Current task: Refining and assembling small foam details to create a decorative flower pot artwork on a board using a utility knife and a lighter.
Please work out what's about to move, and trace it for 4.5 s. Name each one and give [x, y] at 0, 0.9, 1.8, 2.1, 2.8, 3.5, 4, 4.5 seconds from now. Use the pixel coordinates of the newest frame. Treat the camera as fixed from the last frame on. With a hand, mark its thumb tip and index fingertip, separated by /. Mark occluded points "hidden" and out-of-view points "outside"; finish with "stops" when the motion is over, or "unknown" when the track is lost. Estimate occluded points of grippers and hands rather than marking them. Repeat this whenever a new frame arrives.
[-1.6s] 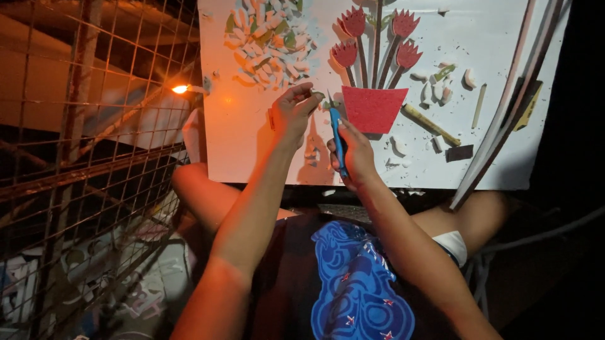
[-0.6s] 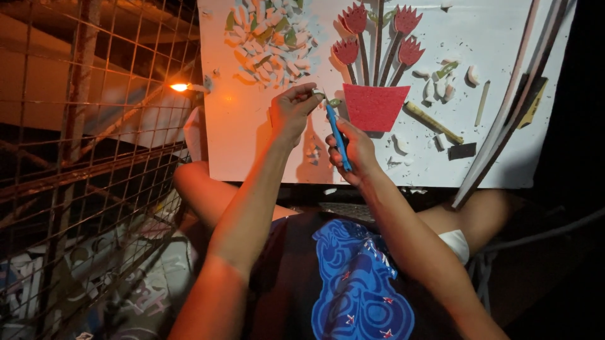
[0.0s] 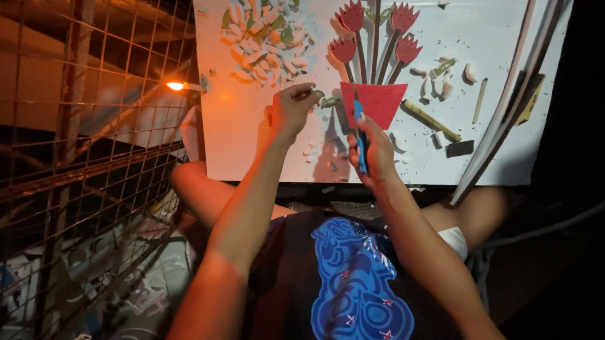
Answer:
blue utility knife: [360, 134] [339, 129] [327, 130] [327, 143] [323, 136] [334, 145] stops
small green foam leaf: [319, 93] [316, 98] [316, 100] [314, 99] [318, 90] [334, 68] [336, 46] [349, 33]
left hand: [321, 95]/[313, 86] [313, 100]/[312, 92] [314, 100]/[312, 93] [314, 101]/[312, 90] [316, 96]/[310, 84] [333, 75]/[331, 72] [336, 50]/[333, 42] [345, 34]/[342, 34]
right hand: [364, 119]/[358, 115] [335, 135]/[336, 115] [326, 136]/[328, 118] [326, 151]/[329, 132] [331, 147]/[327, 130] [399, 140]/[397, 131] [411, 135]/[405, 147] [408, 134]/[402, 147]

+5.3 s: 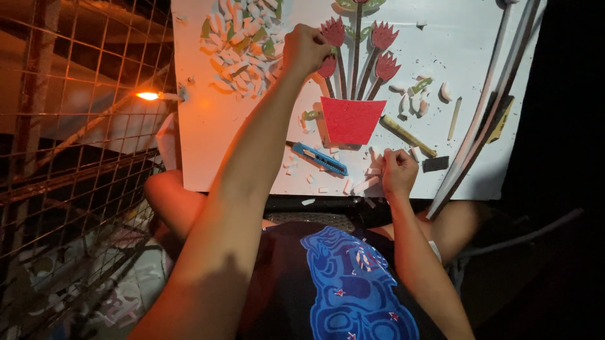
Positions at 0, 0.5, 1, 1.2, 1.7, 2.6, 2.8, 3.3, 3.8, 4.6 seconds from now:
right hand: [389, 150]/[385, 162] [389, 151]/[386, 164] [391, 150]/[387, 160] [391, 145]/[390, 145] [336, 70]/[337, 54] [335, 68]/[339, 50] [334, 67]/[339, 49] [333, 67]/[342, 44] [336, 70]/[340, 49] [445, 312]/[433, 309]

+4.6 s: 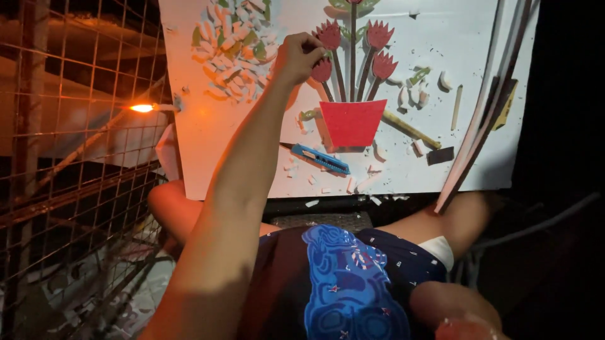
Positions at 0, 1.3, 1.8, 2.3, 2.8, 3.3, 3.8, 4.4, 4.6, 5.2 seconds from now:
small green foam leaf: [327, 55] [291, 123] [284, 111] [280, 111] [286, 111] [284, 112] [286, 113] [290, 112] [295, 110] [303, 111]
thin translucent glue stick: [457, 108] [458, 95] [401, 126] [334, 163] [187, 108] [157, 109] [160, 111] [319, 113] [316, 113] [322, 113]
left hand: [320, 51]/[320, 50] [287, 123]/[287, 116] [279, 111]/[279, 104] [281, 113]/[273, 103] [289, 115]/[277, 106] [288, 113]/[282, 107] [288, 113]/[281, 107] [291, 115]/[282, 103] [295, 113]/[288, 101] [303, 111]/[297, 101]
right hand: [454, 313]/[442, 310] [451, 107]/[457, 102] [387, 142]/[387, 137] [326, 162]/[327, 162] [205, 117]/[202, 109] [178, 121]/[179, 115] [181, 121]/[178, 113] [326, 119]/[321, 116] [323, 120]/[320, 115] [330, 125]/[328, 111]

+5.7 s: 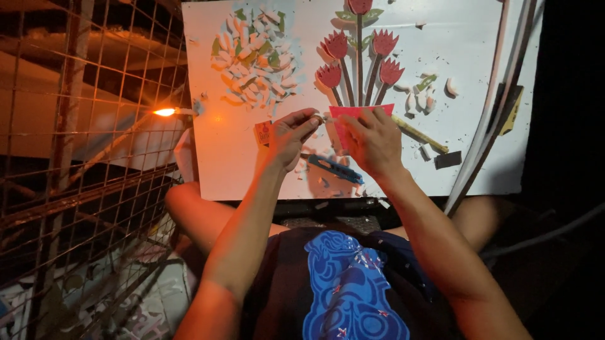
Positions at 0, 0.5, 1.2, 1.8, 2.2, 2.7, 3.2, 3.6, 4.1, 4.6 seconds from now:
small green foam leaf: [320, 118] [320, 112] [340, 58] [336, 64] stops
thin translucent glue stick: [336, 120] [411, 126] [466, 116] [457, 122] stops
left hand: [317, 119]/[314, 112] [317, 115]/[312, 105] [344, 59]/[343, 50] [338, 68]/[339, 54] [336, 67]/[339, 55] [336, 66]/[336, 53] [337, 65]/[336, 59] [337, 64]/[336, 60] [327, 65]/[328, 59] [334, 70]/[333, 59]
right hand: [343, 130]/[341, 119] [414, 126]/[415, 123] [457, 114]/[464, 114] [344, 78]/[352, 72] [345, 79]/[350, 72] [345, 79]/[351, 72] [346, 80]/[350, 71] [346, 79]/[350, 68] [344, 77]/[351, 67] [341, 76]/[344, 60]

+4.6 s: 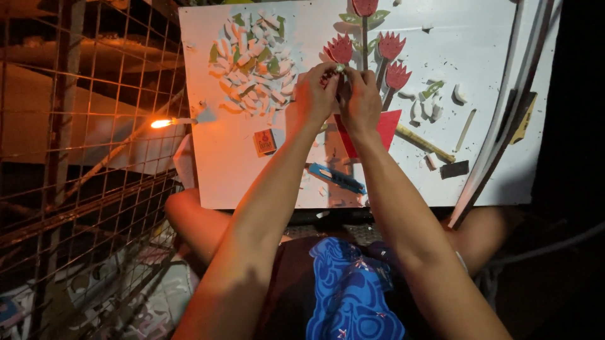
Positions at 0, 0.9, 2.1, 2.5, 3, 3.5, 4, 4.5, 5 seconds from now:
blue utility knife: [335, 178] [335, 178] [327, 180] [361, 190] [357, 168] [351, 144] [370, 103] [376, 49] [371, 55]
small green foam leaf: [324, 127] hidden [318, 144] [307, 135] [310, 133] [315, 129] hidden hidden hidden
left hand: [335, 79]/[334, 67] [337, 77]/[337, 68] [322, 146]/[315, 142] [316, 143]/[307, 131] [316, 141]/[309, 127] [314, 129]/[312, 123] [322, 127]/[323, 124] [313, 128]/[315, 129] [313, 128]/[314, 127]
right hand: [342, 85]/[346, 69] [358, 112]/[364, 90] [334, 191]/[334, 176] [367, 208]/[374, 191] [347, 175]/[345, 168] [337, 152]/[337, 151] [349, 112]/[354, 111] [361, 67]/[363, 64] [354, 76]/[356, 72]

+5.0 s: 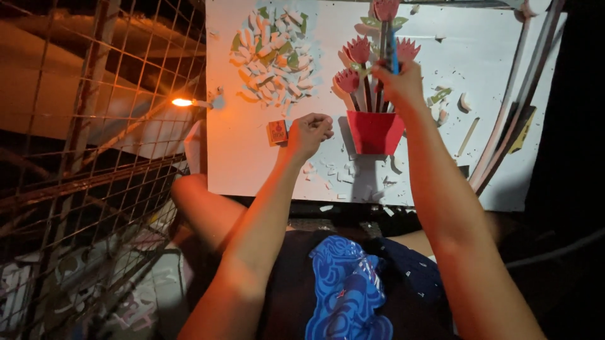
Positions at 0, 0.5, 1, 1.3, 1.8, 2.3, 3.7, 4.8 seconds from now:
blue utility knife: [393, 54] [348, 90] [347, 93] [345, 121] [337, 142] [334, 144] [332, 138] [340, 158]
left hand: [329, 121]/[329, 121] [324, 113]/[321, 112] stops
right hand: [374, 73]/[376, 69] [337, 108]/[339, 106] [336, 110]/[339, 108] [345, 133]/[341, 130] [333, 157]/[342, 136] [337, 158]/[337, 134] [337, 159]/[337, 133] [351, 185]/[345, 159]

